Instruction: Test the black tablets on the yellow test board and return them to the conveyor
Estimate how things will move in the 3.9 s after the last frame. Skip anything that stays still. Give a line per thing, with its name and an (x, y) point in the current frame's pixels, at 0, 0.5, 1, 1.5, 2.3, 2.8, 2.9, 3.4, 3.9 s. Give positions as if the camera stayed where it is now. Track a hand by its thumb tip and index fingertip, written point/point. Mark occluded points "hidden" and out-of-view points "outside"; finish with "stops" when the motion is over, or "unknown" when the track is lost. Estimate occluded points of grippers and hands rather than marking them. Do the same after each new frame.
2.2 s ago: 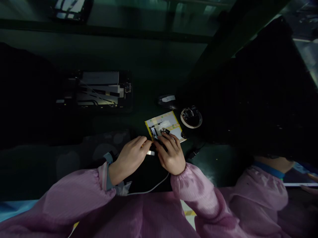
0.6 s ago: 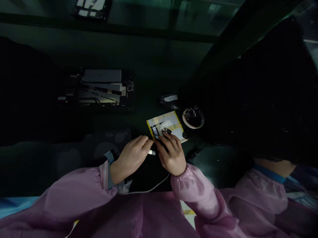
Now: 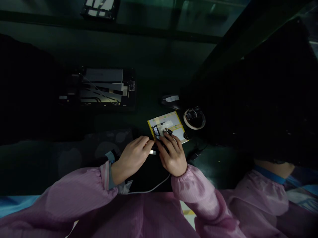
orange flex cable: hidden hidden hidden hidden hidden hidden hidden (152, 145) (134, 150)
left hand: (148, 147)/(152, 146) (148, 147)/(151, 146) (147, 147)/(151, 147) (147, 148)/(151, 147) (147, 147)/(151, 146) (148, 147)/(151, 145) (148, 146)/(151, 145) (146, 151)/(148, 145) (118, 161)/(123, 151)

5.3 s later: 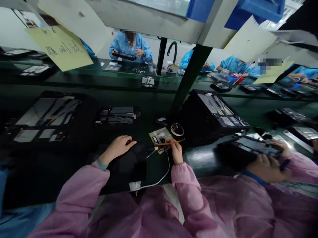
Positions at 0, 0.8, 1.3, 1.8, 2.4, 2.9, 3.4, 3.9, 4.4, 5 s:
orange flex cable: (169, 143) (169, 144) (166, 145) (159, 144) (157, 147) (157, 147) (157, 147) (157, 147) (157, 148) (163, 146)
left hand: (136, 142)/(132, 144) (148, 147)/(149, 144) (151, 141)/(153, 137) (150, 140)/(155, 137) (147, 146)/(153, 145) (149, 146)/(155, 143) (148, 146)/(154, 144) (148, 147)/(154, 144) (148, 145)/(154, 144) (155, 153)/(157, 152)
right hand: (171, 140)/(167, 142) (174, 142)/(170, 141) (177, 141)/(174, 141) (164, 139)/(162, 138) (161, 142)/(155, 141) (161, 142)/(154, 141) (160, 142)/(154, 141) (160, 142)/(155, 141) (158, 146)/(154, 144) (174, 149)/(169, 145)

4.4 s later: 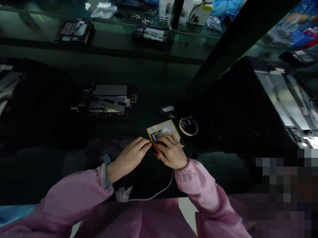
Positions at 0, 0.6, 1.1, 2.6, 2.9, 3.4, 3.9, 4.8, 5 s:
orange flex cable: (155, 153) (164, 151) (169, 153) (152, 155) (152, 148) stops
left hand: (144, 148)/(152, 145) (151, 163)/(154, 158) (160, 177)/(164, 175) (149, 151)/(151, 149) (149, 151)/(149, 153) (147, 150)/(147, 153) stops
right hand: (157, 150)/(153, 146) (180, 157)/(174, 151) (185, 154)/(185, 151) (154, 147)/(151, 148) (153, 149)/(150, 150) (155, 150)/(151, 152) stops

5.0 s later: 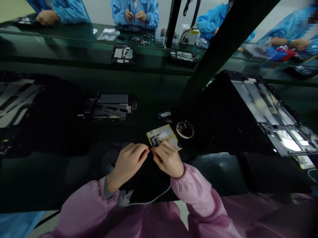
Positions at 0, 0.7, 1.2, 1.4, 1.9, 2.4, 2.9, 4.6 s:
black tablet: (104, 167) (104, 167) (104, 167) (104, 167) (104, 167) (107, 163) (96, 165) (101, 163)
orange flex cable: (150, 149) (150, 150) (159, 150) (159, 153) (159, 146) (160, 153) stops
left hand: (147, 150)/(147, 153) (147, 153)/(147, 153) (147, 154)/(148, 157) (146, 157)/(147, 162) (149, 156)/(148, 158) (49, 164)/(63, 153) (37, 170)/(47, 152) (49, 168)/(56, 154)
right hand: (154, 152)/(151, 152) (153, 152)/(152, 157) (166, 136)/(162, 135) (163, 136)/(160, 133) (165, 137)/(160, 133) (162, 154)/(154, 146) (112, 195)/(104, 185) (154, 184)/(155, 177)

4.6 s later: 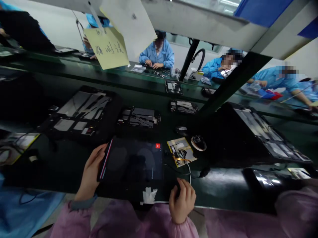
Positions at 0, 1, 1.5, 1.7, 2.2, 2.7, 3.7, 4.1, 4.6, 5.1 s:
right hand: (177, 186)/(177, 179) (177, 186)/(176, 179) (177, 186)/(176, 179) (177, 186)/(176, 179) (162, 188)/(159, 176) (143, 194)/(139, 182) (138, 191)/(133, 181) (138, 188)/(133, 177) (198, 161)/(193, 158) (181, 159)/(181, 157)

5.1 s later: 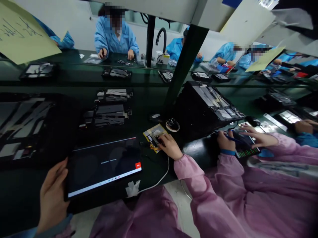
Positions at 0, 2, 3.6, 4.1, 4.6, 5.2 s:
left hand: (70, 173)/(67, 163) (73, 171)/(71, 160) (72, 169)/(69, 160) (74, 168)/(70, 160) stops
right hand: (159, 144)/(159, 142) (144, 149)/(142, 148) (170, 135)/(166, 134) (164, 132)/(163, 131) (146, 149)/(142, 149) (145, 149)/(141, 150)

